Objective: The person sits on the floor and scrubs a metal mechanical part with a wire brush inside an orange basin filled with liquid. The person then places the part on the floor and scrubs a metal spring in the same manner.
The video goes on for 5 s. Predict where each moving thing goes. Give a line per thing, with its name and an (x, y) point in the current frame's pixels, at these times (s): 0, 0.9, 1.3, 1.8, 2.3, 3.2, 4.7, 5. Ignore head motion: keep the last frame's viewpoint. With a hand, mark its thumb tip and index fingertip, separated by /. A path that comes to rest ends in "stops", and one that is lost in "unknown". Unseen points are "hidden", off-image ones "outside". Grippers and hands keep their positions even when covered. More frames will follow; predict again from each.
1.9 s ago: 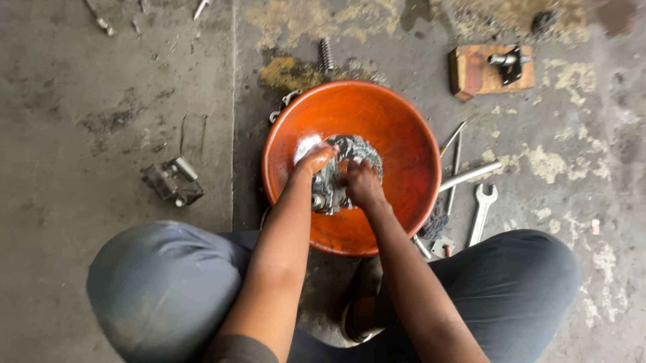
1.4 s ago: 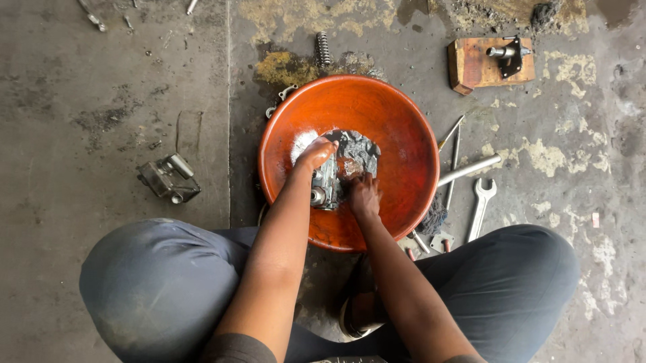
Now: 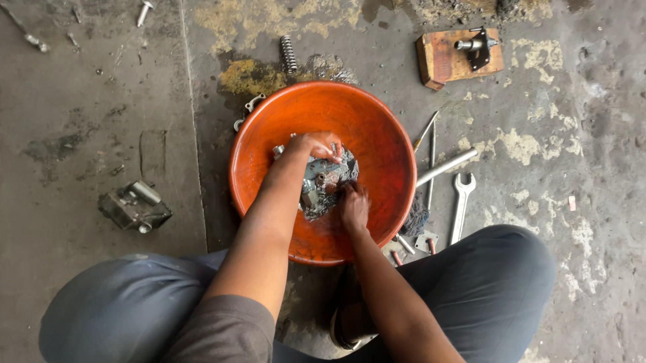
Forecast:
blue-grey metal valve housing: (315, 179) (301, 167) (303, 166) (315, 172) (316, 163) (311, 161) (327, 147) (328, 158)
grey wire scrubbing wad: (347, 188) (335, 168) (334, 165) (348, 178) (346, 182) (326, 142) (304, 159) (354, 176)
left hand: (338, 163)/(338, 155) (339, 150)/(332, 138) (345, 150)/(328, 139) (342, 150)/(330, 137) (294, 141)/(289, 136) (311, 165)/(278, 144) (293, 156)/(293, 156) (297, 161)/(297, 157)
right hand: (341, 196)/(339, 191) (329, 168)/(337, 167) (330, 180)/(323, 157) (344, 172)/(351, 171) (345, 190)/(345, 183) (325, 156)/(316, 155) (314, 177)/(306, 165) (345, 179)/(348, 176)

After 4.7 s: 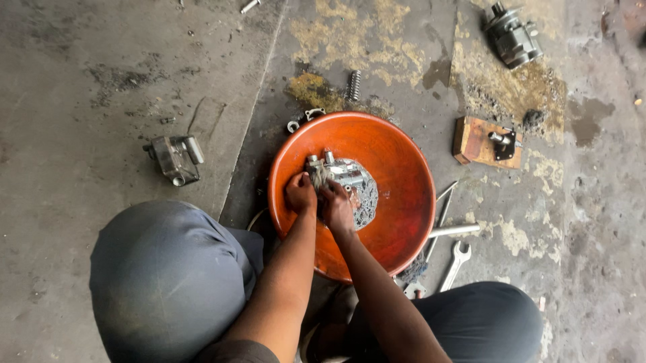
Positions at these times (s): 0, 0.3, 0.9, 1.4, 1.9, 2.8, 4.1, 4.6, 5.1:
blue-grey metal valve housing: (338, 178) (333, 189) (330, 181) (325, 180) (332, 179) (343, 181) (343, 185) (352, 182) (354, 184)
grey wire scrubbing wad: (321, 179) (354, 213) (363, 208) (315, 171) (372, 200) (341, 222) (358, 178) (365, 206) (345, 219)
left hand: (306, 174)/(304, 174) (305, 180)/(305, 177) (310, 189)/(306, 189) (314, 183)/(313, 185) (336, 193)/(339, 198) (321, 192)/(320, 188) (331, 189)/(328, 189) (330, 187)/(327, 183) (339, 206)/(331, 200)
right hand: (324, 199)/(321, 186) (345, 212)/(347, 211) (373, 195)/(359, 194) (325, 156)/(317, 157) (359, 210)/(371, 199) (336, 227)/(333, 225) (356, 175)/(362, 174) (362, 209)/(370, 204) (335, 222)/(350, 210)

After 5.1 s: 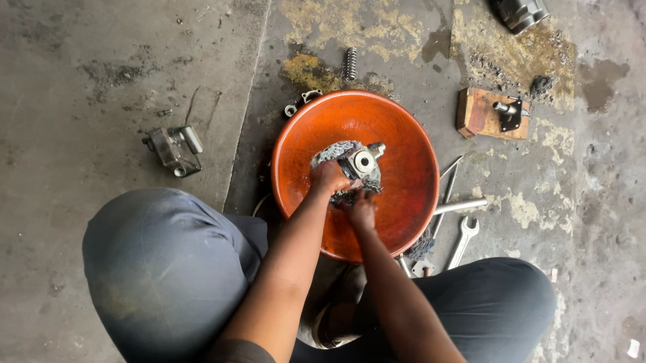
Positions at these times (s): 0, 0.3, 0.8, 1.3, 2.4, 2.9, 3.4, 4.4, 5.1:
blue-grey metal valve housing: (360, 163) (360, 161) (369, 155) (359, 163) (354, 169) (356, 166) (349, 173) (352, 185) (356, 180)
grey wire scrubbing wad: (353, 200) (343, 205) (359, 175) (377, 192) (404, 178) (378, 147) (378, 190) (401, 180) (391, 158)
left hand: (346, 186)/(338, 180) (348, 188)/(343, 188) (364, 157)/(365, 173) (369, 163)/(366, 162) (348, 148)/(361, 157) (357, 148)/(368, 152) (349, 152)/(364, 162) (368, 191)/(370, 193) (364, 188)/(364, 196)
right hand: (343, 203)/(358, 190) (352, 196)/(347, 194) (367, 161)/(361, 159) (375, 187)/(389, 182) (401, 162)/(397, 158) (370, 161)/(370, 152) (374, 189)/(385, 178) (409, 166)/(405, 164) (384, 154)/(389, 169)

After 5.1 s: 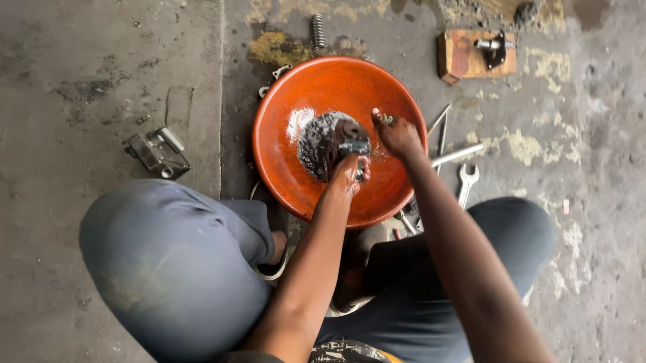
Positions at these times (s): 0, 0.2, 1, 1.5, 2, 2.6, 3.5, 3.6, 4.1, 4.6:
blue-grey metal valve housing: (353, 149) (365, 116) (399, 103) (388, 106) (384, 111) (395, 114) (395, 107) (396, 108) (299, 140) (155, 188)
grey wire scrubbing wad: (385, 120) hidden hidden hidden hidden hidden (408, 152) stops
left hand: (363, 156)/(365, 163) (371, 144)/(376, 147) (409, 150)/(400, 141) (405, 143)/(398, 142) (400, 143)/(396, 149) (407, 157)/(409, 152) (388, 148)/(379, 120) (389, 147)/(380, 121) (420, 124)/(406, 118) (181, 250)/(174, 221)
right hand: (375, 117)/(384, 131) (401, 103)/(398, 116) (400, 116)/(431, 83) (385, 113)/(412, 85) (382, 112)/(404, 90) (416, 117)/(419, 97) (433, 93)/(400, 87) (435, 92)/(402, 86) (464, 91)/(452, 89) (436, 145)/(443, 138)

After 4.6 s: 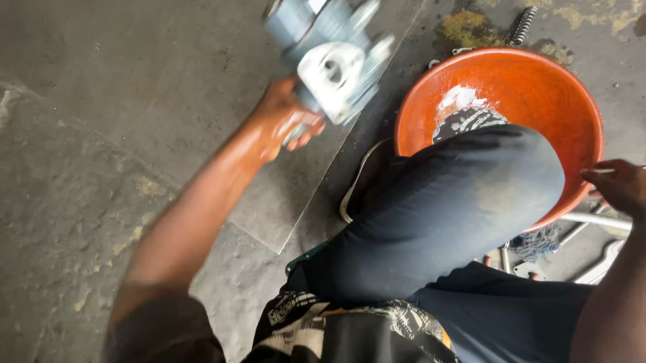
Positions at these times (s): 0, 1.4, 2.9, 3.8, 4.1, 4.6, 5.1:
blue-grey metal valve housing: (328, 61) (262, 145) (223, 163) stops
grey wire scrubbing wad: (553, 140) (553, 140) (553, 140) (494, 172) (463, 180) (497, 114) (506, 117)
steel valve spool with spring: hidden hidden hidden (501, 64) (467, 133) (451, 131) (453, 149)
left hand: (322, 118)/(324, 97) (280, 160)/(280, 162) (379, 98)/(377, 100) (463, 47)/(468, 44) (442, 130)/(445, 118) (441, 139)/(437, 146) (458, 160)/(448, 160)
right hand: (578, 166)/(590, 164) (536, 178)/(548, 167) (503, 161)/(506, 158) (455, 170)/(467, 162) (447, 165)/(439, 166) (468, 116)/(485, 115) (490, 116)/(473, 123)

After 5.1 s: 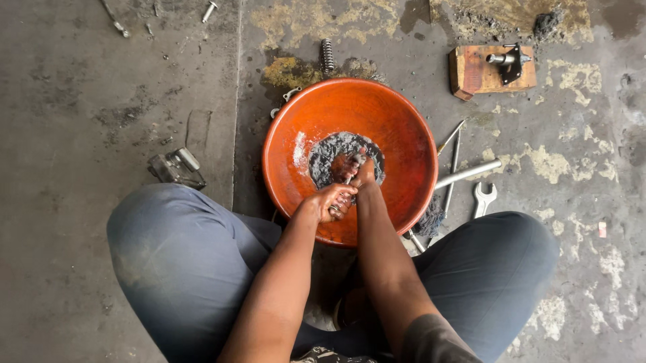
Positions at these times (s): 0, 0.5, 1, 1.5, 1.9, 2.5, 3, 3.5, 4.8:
grey wire scrubbing wad: (358, 161) (341, 163) (356, 169) (353, 178) (350, 161) (348, 165) (353, 160) (358, 181) (358, 187)
steel valve spool with spring: (345, 186) (334, 174) (328, 163) (331, 163) (324, 156) (340, 178) (337, 157) (327, 152) (336, 181)
left hand: (354, 192)/(346, 196) (329, 194)/(326, 195) (339, 178)/(336, 182) (341, 173)/(339, 176) (336, 176)/(328, 174) (355, 185)/(350, 183) (340, 182)/(333, 180) (317, 150)/(334, 150) (320, 136)/(325, 146)
right hand: (361, 146)/(352, 157) (339, 158)/(345, 164) (354, 161)/(372, 154) (344, 178)/(354, 176) (355, 156)/(350, 154) (350, 148)/(342, 157) (345, 152)/(355, 160) (347, 187)/(353, 185) (356, 174)/(353, 177)

